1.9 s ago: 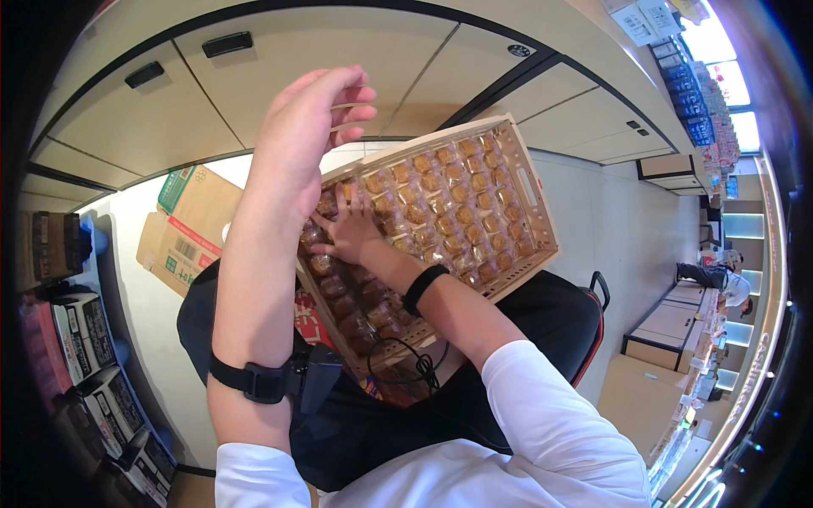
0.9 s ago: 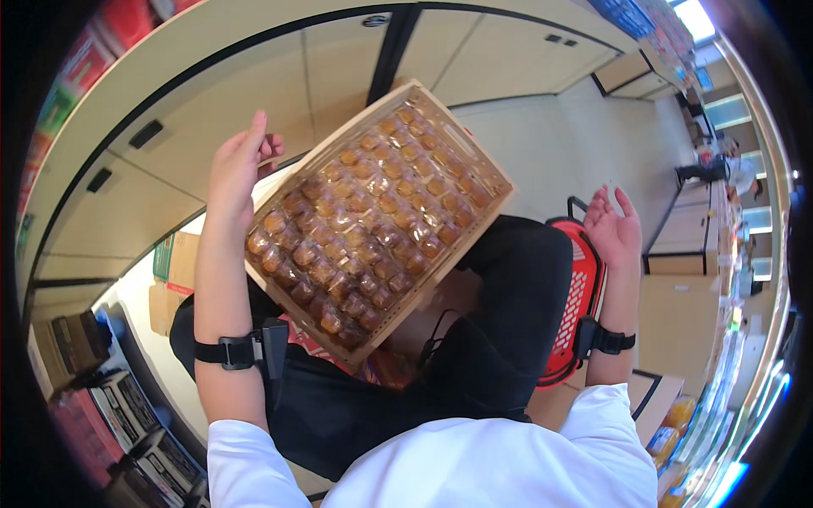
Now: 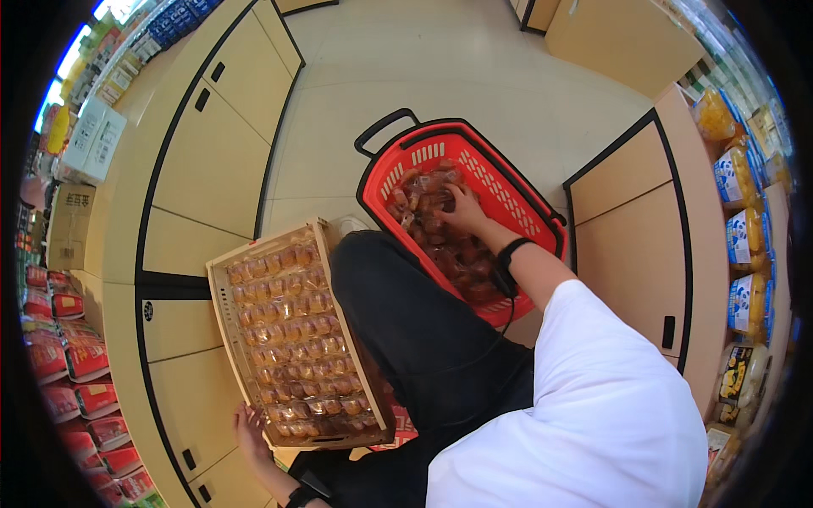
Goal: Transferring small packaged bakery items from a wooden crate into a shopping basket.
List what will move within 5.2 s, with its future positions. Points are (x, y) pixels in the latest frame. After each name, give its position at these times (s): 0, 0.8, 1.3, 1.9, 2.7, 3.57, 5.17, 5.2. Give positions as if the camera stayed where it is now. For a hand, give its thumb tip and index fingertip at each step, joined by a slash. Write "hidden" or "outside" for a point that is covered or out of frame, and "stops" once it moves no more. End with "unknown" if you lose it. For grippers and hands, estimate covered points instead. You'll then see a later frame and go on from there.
handful of clear-wrapped small cakes: hidden hidden hidden (416, 201) (427, 184) (226, 305) (219, 329) (220, 329)
left hand: (238, 408)/(241, 402) (259, 441)/(265, 438) (262, 439)/(269, 437) (262, 435)/(266, 430) (255, 424)/(260, 422) (248, 415)/(262, 400) (292, 392)/(274, 388) (294, 393)/(277, 388)
right hand: (437, 215)/(450, 184) (401, 205)/(410, 174) (399, 205)/(410, 178) (414, 219)/(417, 189) (427, 195)/(430, 176) (215, 308)/(201, 288) (206, 324)/(202, 311) (206, 325)/(203, 312)

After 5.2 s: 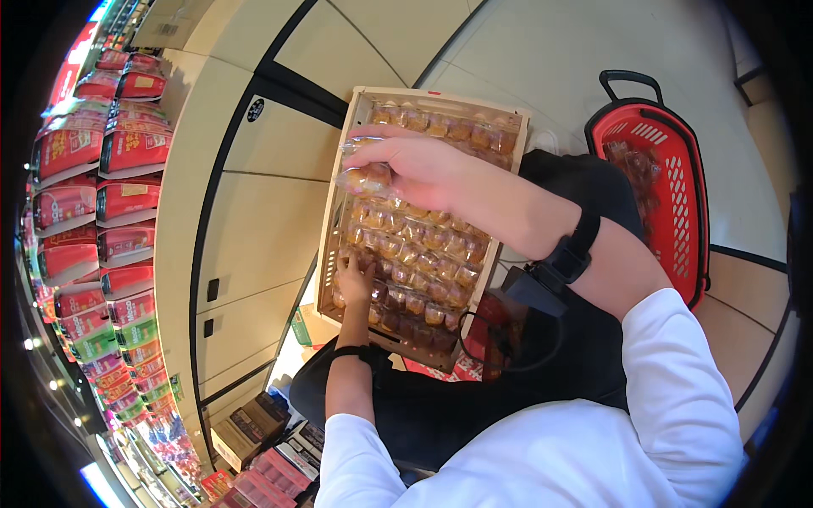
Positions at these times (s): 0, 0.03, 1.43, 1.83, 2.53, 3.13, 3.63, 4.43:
handful of clear-wrapped small cakes: (366, 173) (366, 173) (371, 212) (374, 207) (366, 206) stops
clear-wrapped small cake: hidden hidden (351, 261) (372, 254) (372, 263) stops
left hand: (372, 266)/(356, 252) (373, 267)/(358, 254) (361, 265)/(342, 264) (388, 256)/(370, 254) (389, 269)/(378, 254) (392, 269)/(378, 248) (391, 268)/(378, 259) (385, 263)/(376, 263)
right hand: (355, 159)/(350, 139) (354, 160)/(350, 140) (364, 200)/(364, 194) (362, 196)/(359, 192) stops

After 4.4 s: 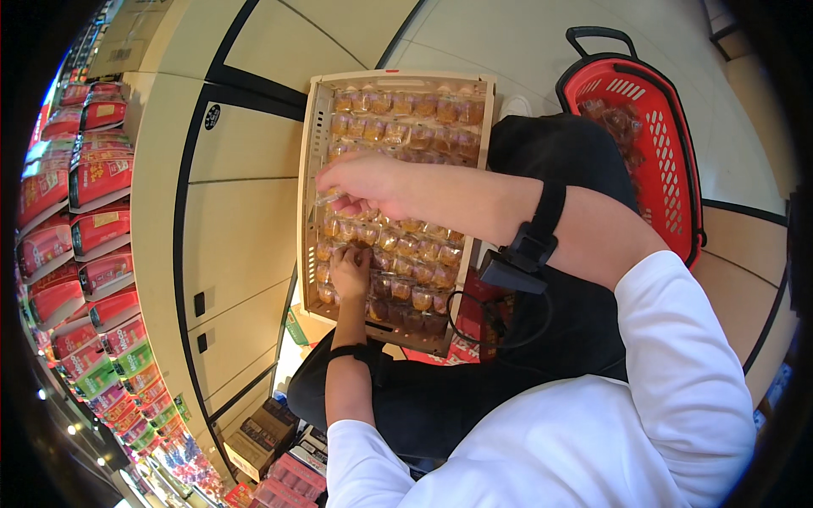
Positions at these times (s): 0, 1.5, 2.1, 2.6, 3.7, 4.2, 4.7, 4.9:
handful of clear-wrapped small cakes: (332, 196) (338, 209) (339, 228) (384, 258) stops
left hand: (366, 252)/(357, 253) (309, 218)/(324, 208) (363, 222)/(336, 202) (392, 263)/(377, 245) (391, 264)/(374, 238) (386, 261)/(376, 256) (379, 254)/(364, 249) (348, 243)/(331, 239)
right hand: (318, 188)/(318, 185) (326, 200)/(329, 178) (328, 209)/(332, 201) (316, 202)/(321, 193) (315, 200)/(320, 193) (312, 200)/(318, 195) stops

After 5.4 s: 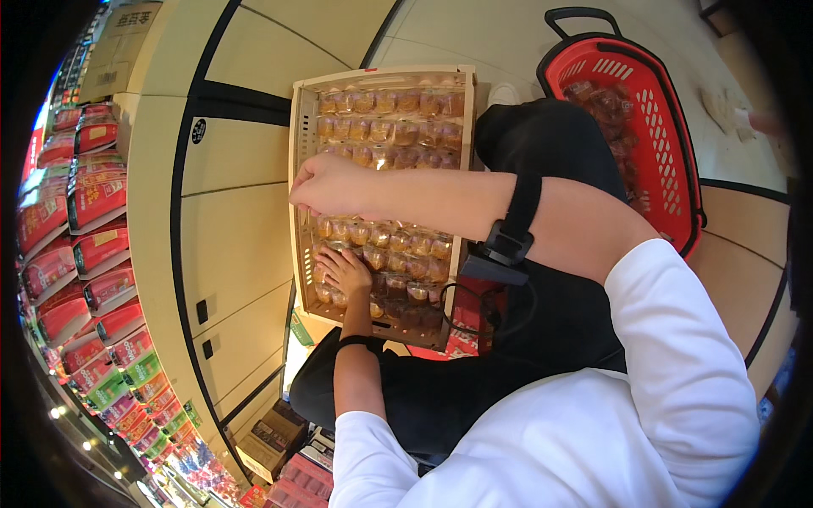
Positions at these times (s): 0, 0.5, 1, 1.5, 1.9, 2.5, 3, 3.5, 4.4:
left hand: (346, 249)/(323, 248) (347, 248)/(323, 246) (362, 254)/(347, 242) (358, 252)/(350, 250) (360, 253)/(347, 242) (365, 253)/(356, 244) (361, 252)/(347, 248) (346, 248)/(333, 239) (344, 246)/(336, 244)

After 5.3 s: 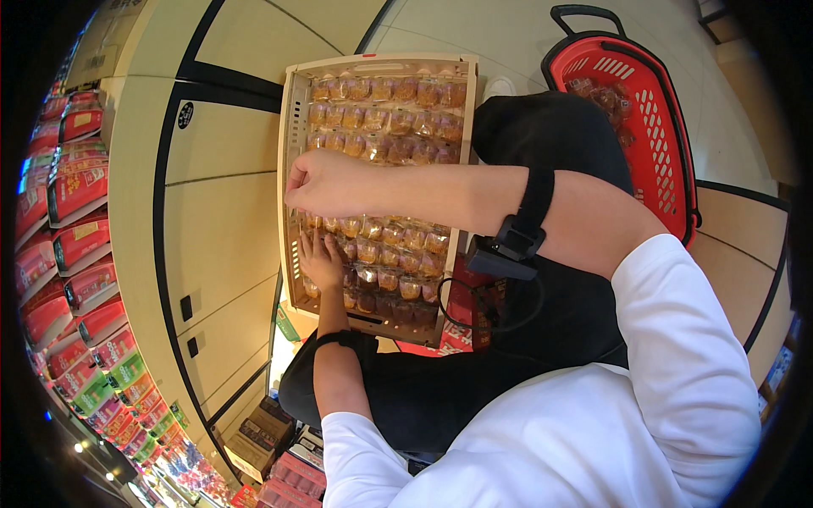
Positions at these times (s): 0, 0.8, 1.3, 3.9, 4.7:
left hand: (329, 237)/(316, 230) (344, 232)/(315, 217) (391, 270)/(392, 261) unknown
right hand: (298, 202)/(300, 204) (295, 204)/(297, 206) (291, 193)/(285, 197) (594, 184)/(620, 184) (594, 191)/(622, 187)

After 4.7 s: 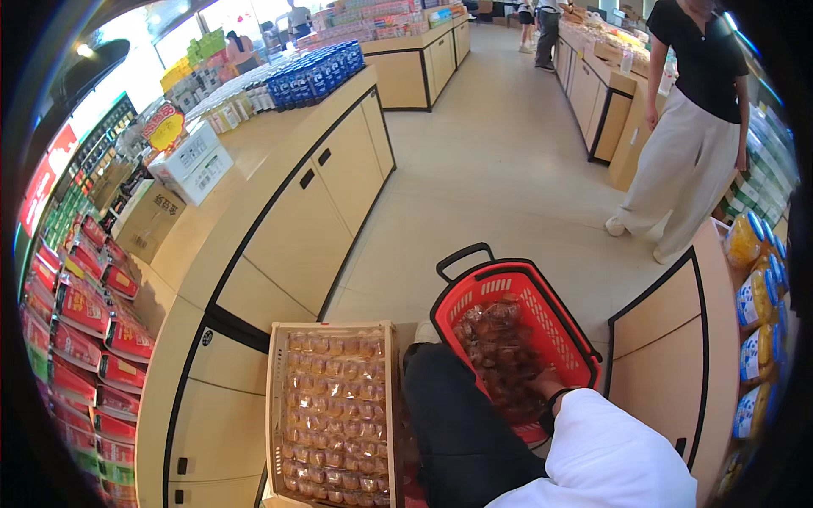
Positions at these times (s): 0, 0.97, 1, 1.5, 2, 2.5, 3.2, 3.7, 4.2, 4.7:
handful of clear-wrapped small cakes: hidden hidden hidden (538, 385) (536, 393) (539, 394) (537, 397) (521, 352) (409, 312) (275, 439)
left hand: outside outside outside (332, 465)/(319, 445) (354, 458)/(346, 449) (358, 461)/(348, 451) (349, 463)/(342, 454) (344, 464)/(335, 454) (328, 450)/(336, 441) (256, 447)/(280, 435)
right hand: (522, 382)/(549, 366) (519, 383)/(532, 363) (519, 383)/(532, 364) (525, 381)/(532, 365) (523, 376)/(520, 379) (530, 390)/(528, 388) (534, 400)/(532, 402) (526, 345)/(519, 331) (421, 306)/(398, 285) (273, 439)/(267, 414)

